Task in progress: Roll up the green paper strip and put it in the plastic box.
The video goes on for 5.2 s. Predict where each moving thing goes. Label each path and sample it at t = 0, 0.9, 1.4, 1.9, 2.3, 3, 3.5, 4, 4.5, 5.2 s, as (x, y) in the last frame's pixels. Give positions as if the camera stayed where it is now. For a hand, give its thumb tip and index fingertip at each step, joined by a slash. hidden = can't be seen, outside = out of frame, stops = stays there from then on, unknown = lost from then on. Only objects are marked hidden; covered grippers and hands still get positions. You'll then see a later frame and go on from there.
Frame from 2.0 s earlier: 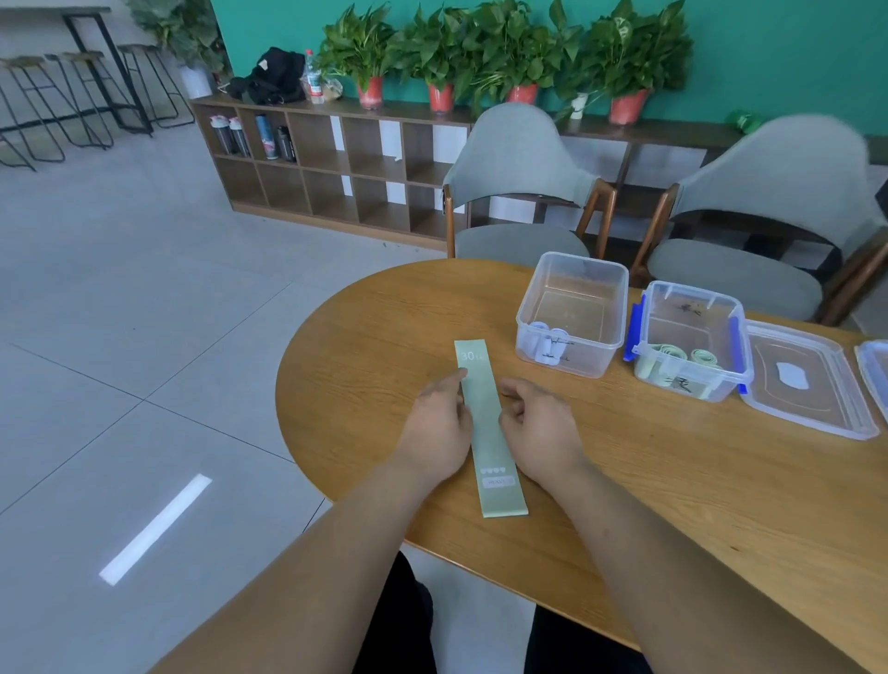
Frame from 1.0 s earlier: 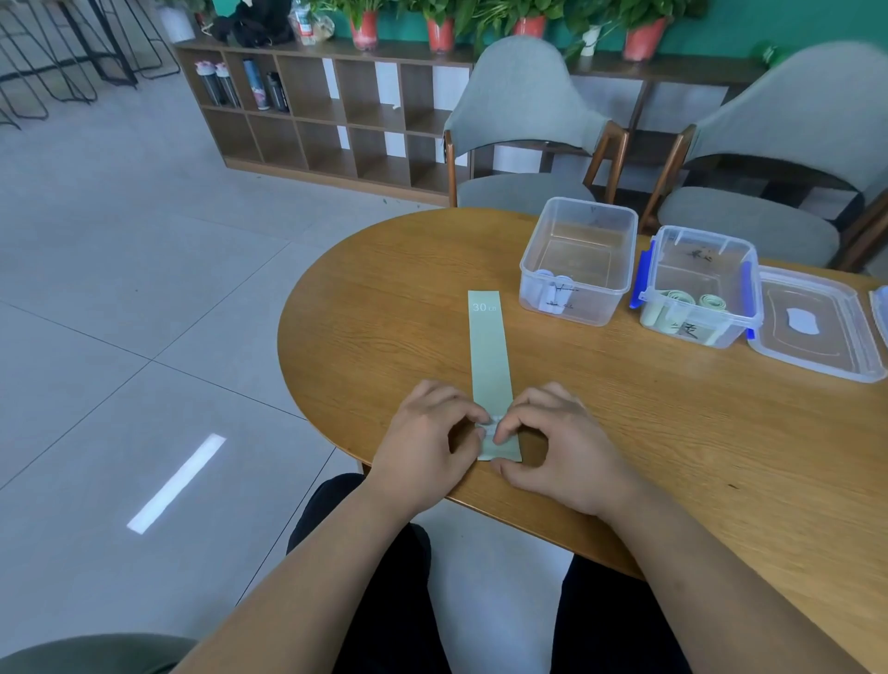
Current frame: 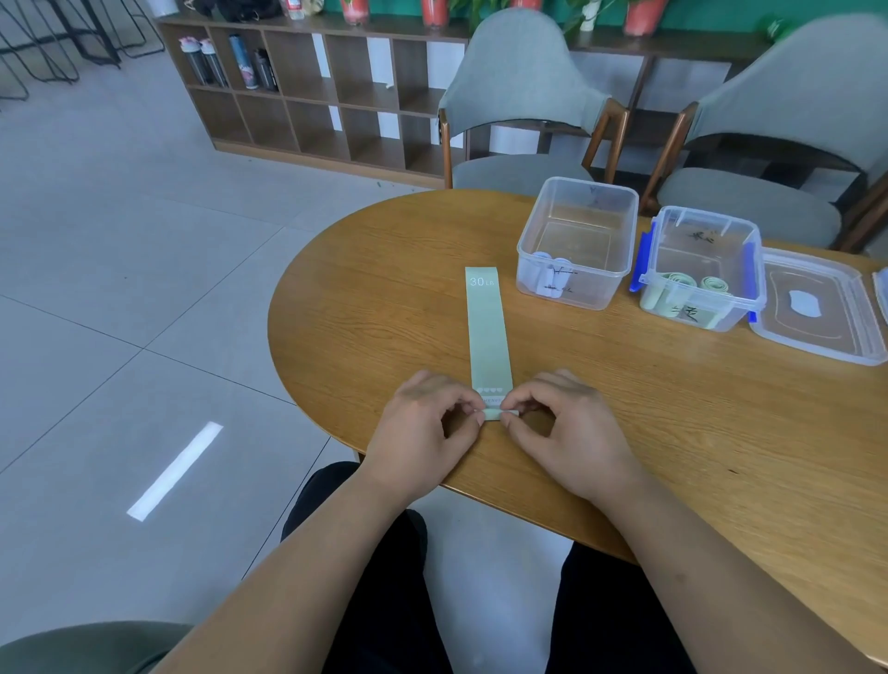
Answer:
green paper strip: (488, 343) (488, 344) (489, 342) (488, 340) (489, 337) (488, 334) (487, 331) (486, 328) stops
left hand: (480, 415)/(481, 408) (482, 414)/(483, 406) (481, 407)/(481, 405) (478, 403)/(481, 396) (477, 398)/(482, 391) (478, 394)/(481, 386) (474, 384)/(477, 380) (472, 388)/(474, 372) (470, 377)/(474, 364) (468, 374)/(474, 361)
right hand: (506, 419)/(506, 411) (508, 423)/(508, 411) (513, 414)/(511, 407) (514, 405)/(509, 396) (511, 408)/(511, 399) (511, 394)/(508, 390) (511, 393)/(507, 381) (511, 388)/(507, 369) (512, 383)/(506, 364) (507, 375)/(507, 355)

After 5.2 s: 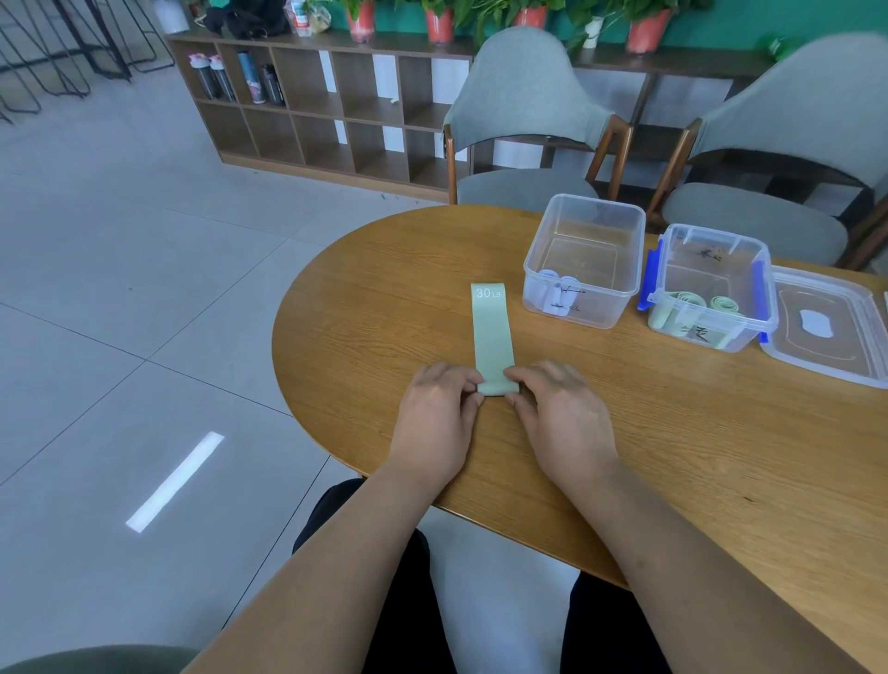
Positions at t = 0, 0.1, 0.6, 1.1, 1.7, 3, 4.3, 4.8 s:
green paper strip: (493, 342) (493, 343) (493, 347) (493, 344) (491, 348) (494, 354) stops

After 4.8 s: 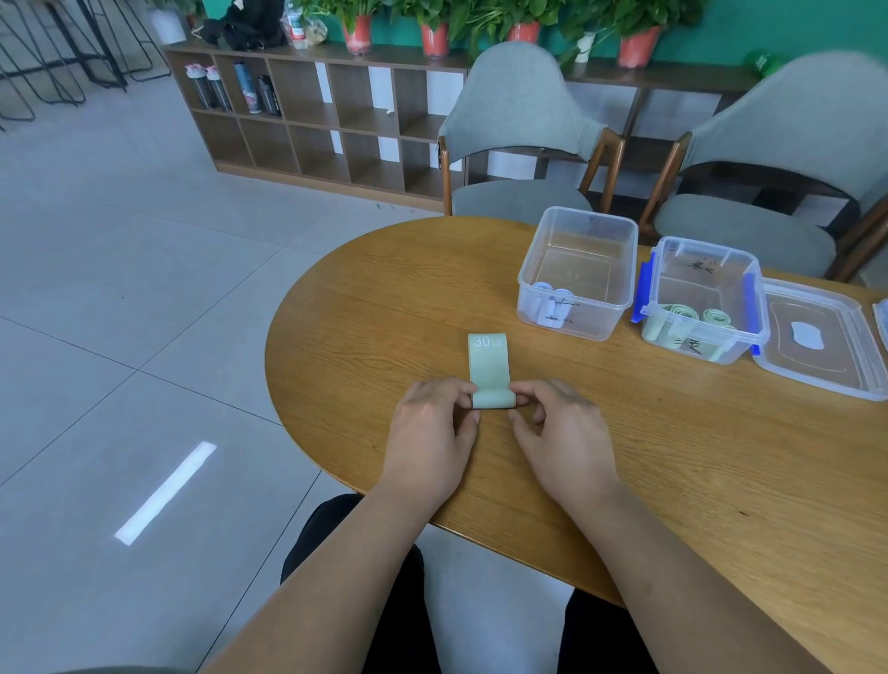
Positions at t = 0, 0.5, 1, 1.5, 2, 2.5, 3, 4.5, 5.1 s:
green paper strip: (490, 374) (488, 380) (491, 383) (490, 384) (491, 391) (490, 385) (489, 379) (505, 362) (602, 376)
left hand: (471, 412)/(474, 389) (471, 405)/(475, 390) (472, 409)/(475, 387) (474, 410)/(474, 384) (473, 406)/(475, 388) (476, 408)/(477, 380) (474, 386)/(475, 371) (505, 379)/(503, 380) (618, 401)/(605, 383)
right hand: (515, 411)/(511, 388) (517, 404)/(513, 388) (515, 408)/(511, 385) (515, 411)/(511, 385) (517, 403)/(514, 388) (514, 395)/(510, 375) (507, 378)/(506, 362) (510, 377)/(519, 387) (615, 431)/(606, 409)

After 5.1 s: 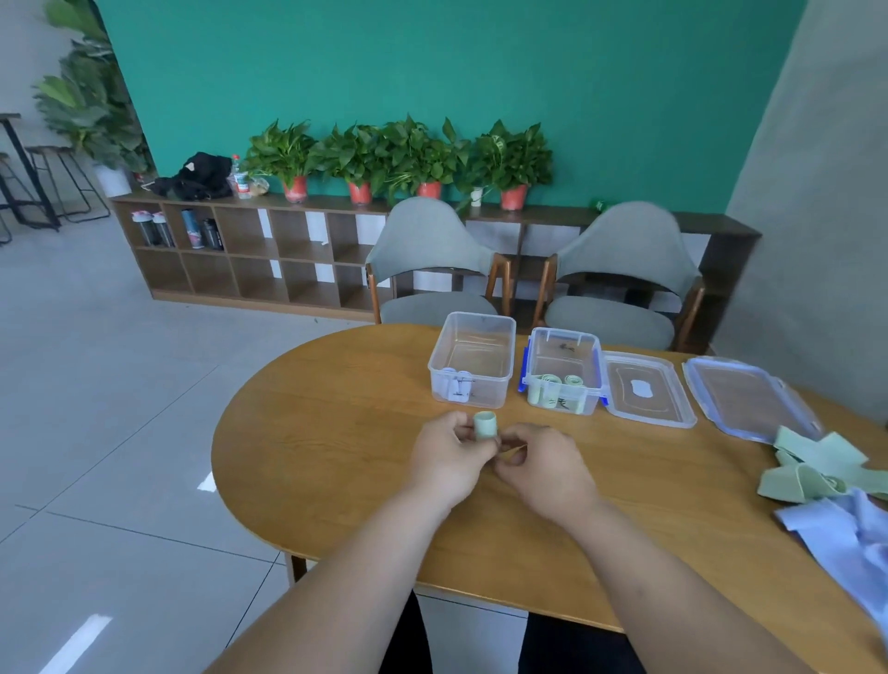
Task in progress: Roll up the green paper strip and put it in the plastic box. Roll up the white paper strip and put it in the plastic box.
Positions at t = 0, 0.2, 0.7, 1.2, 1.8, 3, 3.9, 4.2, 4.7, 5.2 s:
green paper strip: (486, 425) (515, 416) (556, 406) (566, 354) (575, 354) (583, 386) (584, 387) (584, 387) hidden hidden
left hand: (498, 441)/(488, 429) (527, 436)/(515, 417) (565, 419)/(553, 398) (550, 384)/(542, 351) (567, 365)/(561, 358) (569, 379)/(567, 375) (554, 374)/(569, 373) (556, 373)/(573, 371) (572, 367)/(592, 362) (655, 439)/(682, 417)
right hand: (498, 464)/(491, 449) (540, 434)/(522, 406) (557, 409)/(553, 398) (565, 352)/(566, 342) (576, 349)/(577, 340) (589, 393)/(586, 383) (597, 390)/(590, 381) (601, 383)/(588, 373) (647, 371)/(611, 354) (741, 474)/(689, 435)

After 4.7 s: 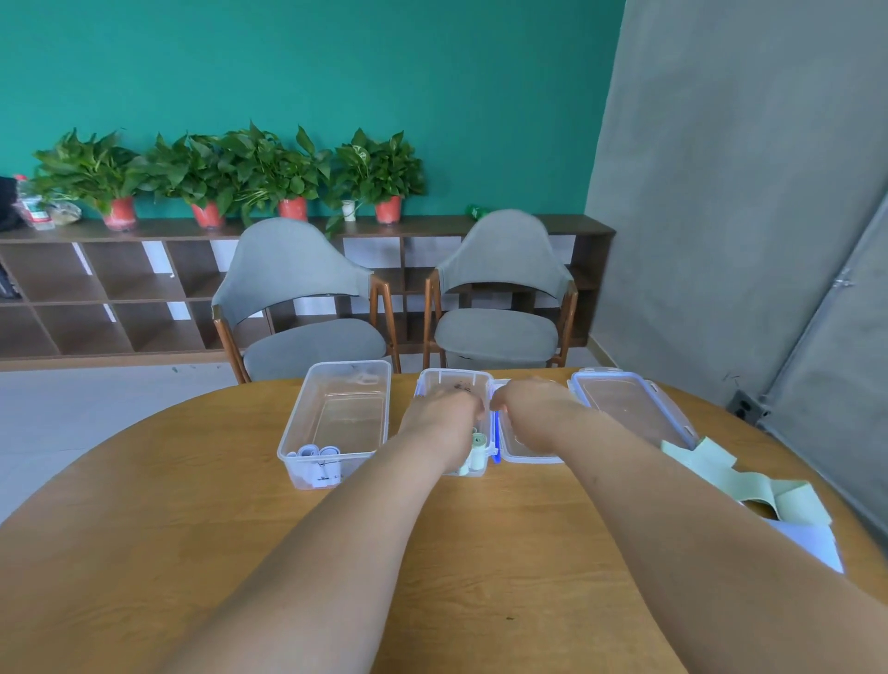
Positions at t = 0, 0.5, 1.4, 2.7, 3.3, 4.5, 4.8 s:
bluish-white paper strip: (805, 543) (805, 543) (727, 579) (587, 539) (461, 596) (296, 584) (277, 595)
left hand: (452, 427)/(473, 414) (548, 511)/(573, 475) (699, 588)/(697, 550) (560, 506)/(561, 471) (414, 575)/(408, 552) (212, 592)/(202, 552) (222, 576)/(222, 530)
right hand: (532, 418)/(493, 400) (639, 535)/(583, 490) (773, 596)/(734, 545) (608, 505)/(626, 529) (447, 574)/(443, 562) (266, 530)/(274, 513) (270, 539)/(263, 517)

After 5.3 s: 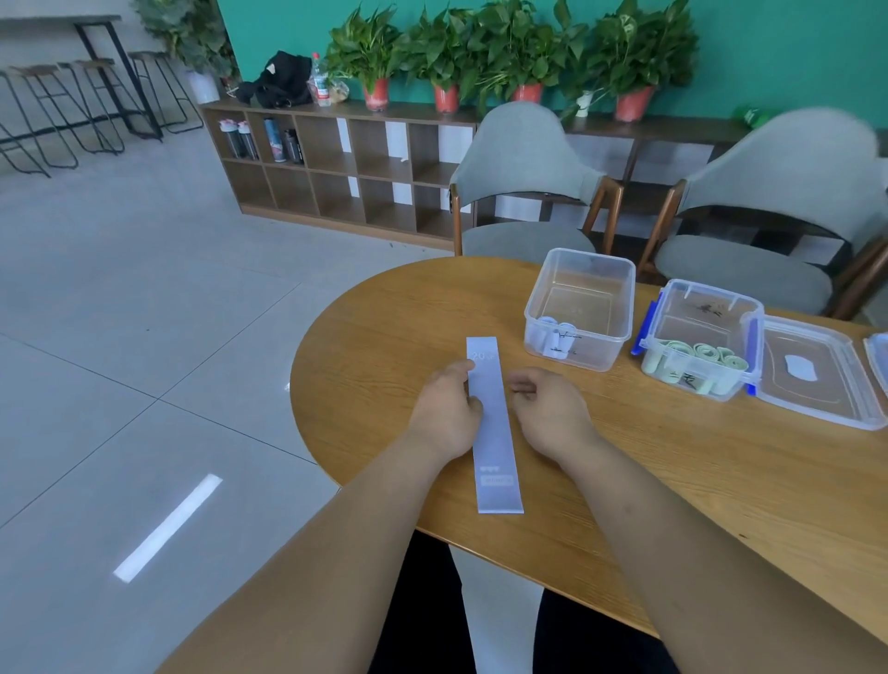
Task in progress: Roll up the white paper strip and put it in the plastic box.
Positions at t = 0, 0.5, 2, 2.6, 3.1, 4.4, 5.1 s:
left hand: (470, 398)/(469, 361) (485, 458)/(484, 419) (481, 505)/(485, 499) (482, 503)/(484, 500) (483, 504)/(485, 500) (483, 487)/(483, 485) (479, 482)/(486, 476)
right hand: (520, 393)/(510, 374) (513, 466)/(506, 439) (518, 511)/(507, 505) (515, 503)/(515, 505) (516, 504)/(511, 501) (515, 498)/(514, 489) (515, 485)/(515, 478)

